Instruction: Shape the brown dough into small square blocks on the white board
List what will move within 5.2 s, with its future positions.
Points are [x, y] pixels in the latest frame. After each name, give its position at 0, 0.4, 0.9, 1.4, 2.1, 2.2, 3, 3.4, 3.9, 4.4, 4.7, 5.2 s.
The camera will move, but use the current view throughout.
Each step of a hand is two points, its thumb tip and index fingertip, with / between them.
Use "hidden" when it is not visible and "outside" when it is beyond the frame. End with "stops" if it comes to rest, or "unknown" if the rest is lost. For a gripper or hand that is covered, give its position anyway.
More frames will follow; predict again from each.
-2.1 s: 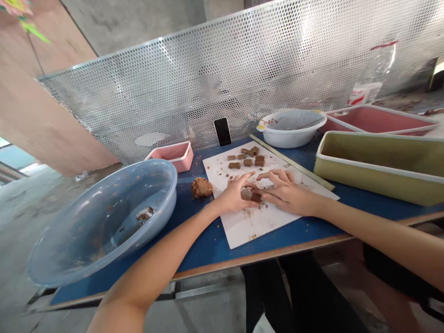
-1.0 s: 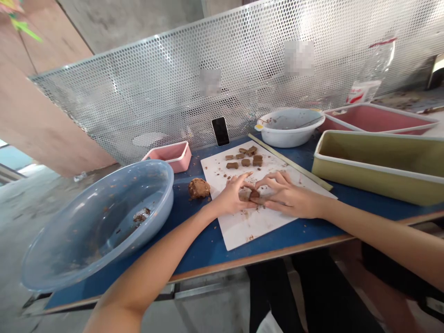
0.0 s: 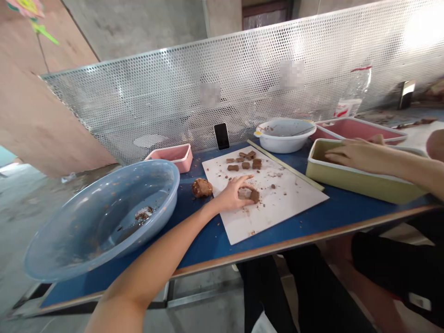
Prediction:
left hand: [256, 204]/[254, 176] [257, 205]/[255, 175] [257, 204]/[255, 176] [256, 204]/[255, 176] [256, 204]/[255, 176] [255, 204]/[255, 176] [256, 204]/[255, 176] [255, 204]/[255, 176] [256, 205]/[254, 176] [246, 191]/[249, 173] [241, 190]/[246, 174] [239, 189]/[243, 171]

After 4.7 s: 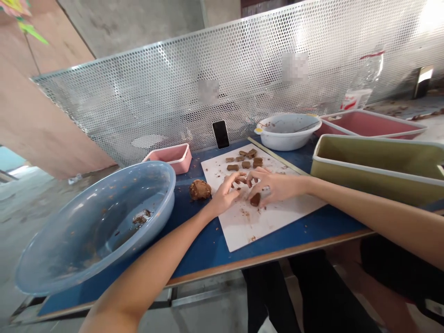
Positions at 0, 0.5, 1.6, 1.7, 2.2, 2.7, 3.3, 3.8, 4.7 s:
right hand: [257, 209]/[250, 204] [253, 208]/[250, 197] [254, 206]/[259, 195] [254, 204]/[260, 196] [256, 204]/[260, 197] [258, 207]/[255, 193] [256, 201]/[258, 197] stops

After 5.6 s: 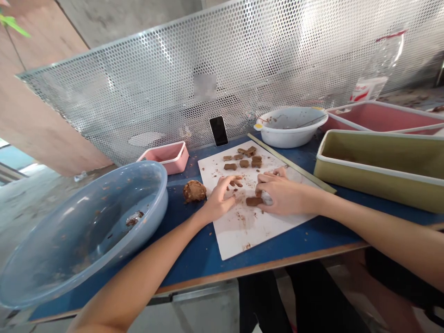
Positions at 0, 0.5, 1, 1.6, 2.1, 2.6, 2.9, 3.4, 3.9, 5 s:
left hand: [233, 199]/[242, 180] [255, 211]/[250, 186] [253, 208]/[252, 185] [234, 192]/[240, 182] [232, 193]/[239, 183] stops
right hand: [257, 203]/[263, 201] [260, 202]/[266, 201] [257, 203]/[264, 200] [252, 204]/[258, 202] [250, 203]/[256, 203] [248, 204]/[254, 203] [249, 202]/[251, 205] [247, 202]/[250, 205] [246, 203]/[249, 204] [258, 206]/[248, 208]

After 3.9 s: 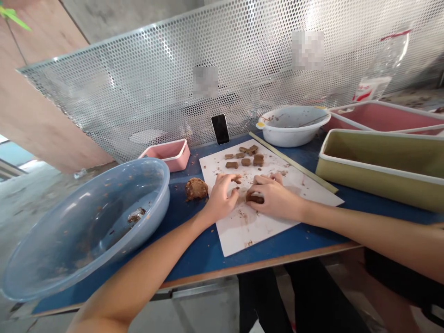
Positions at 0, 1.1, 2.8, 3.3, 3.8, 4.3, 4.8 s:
right hand: [248, 200]/[250, 202] [260, 204]/[250, 206] [270, 190]/[255, 187] unknown

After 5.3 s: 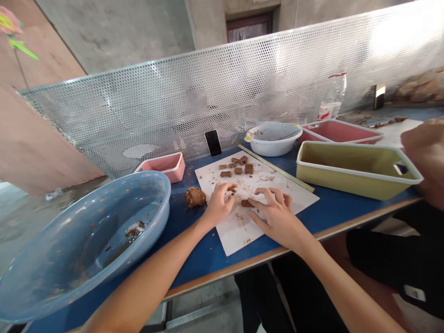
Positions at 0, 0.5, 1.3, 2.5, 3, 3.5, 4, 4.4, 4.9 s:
left hand: [229, 197]/[236, 189] [230, 197]/[237, 191] [230, 198]/[238, 196] [230, 198]/[239, 196] [230, 198]/[238, 195] [231, 197]/[239, 195] [236, 198]/[241, 195] [248, 208]/[246, 201] [247, 206]/[247, 203]
right hand: [250, 212]/[246, 202] [253, 208]/[250, 204] [254, 210]/[250, 204] [251, 212]/[246, 205] [250, 213]/[246, 203] [251, 214]/[244, 206] [255, 208]/[253, 198] [252, 204]/[252, 201] [250, 202]/[250, 203]

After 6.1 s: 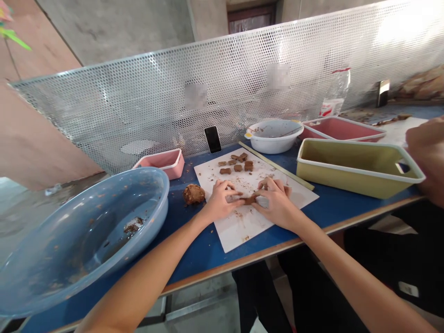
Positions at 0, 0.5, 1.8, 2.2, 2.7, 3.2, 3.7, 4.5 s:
left hand: [244, 201]/[242, 197] [241, 195]/[241, 193] [233, 194]/[238, 192] stops
right hand: [253, 201]/[253, 200] [254, 201]/[254, 201] [261, 204]/[253, 204] [261, 205]/[255, 208] [257, 207]/[252, 204] [255, 207]/[250, 203] [250, 213]/[244, 202] [247, 214]/[242, 201]

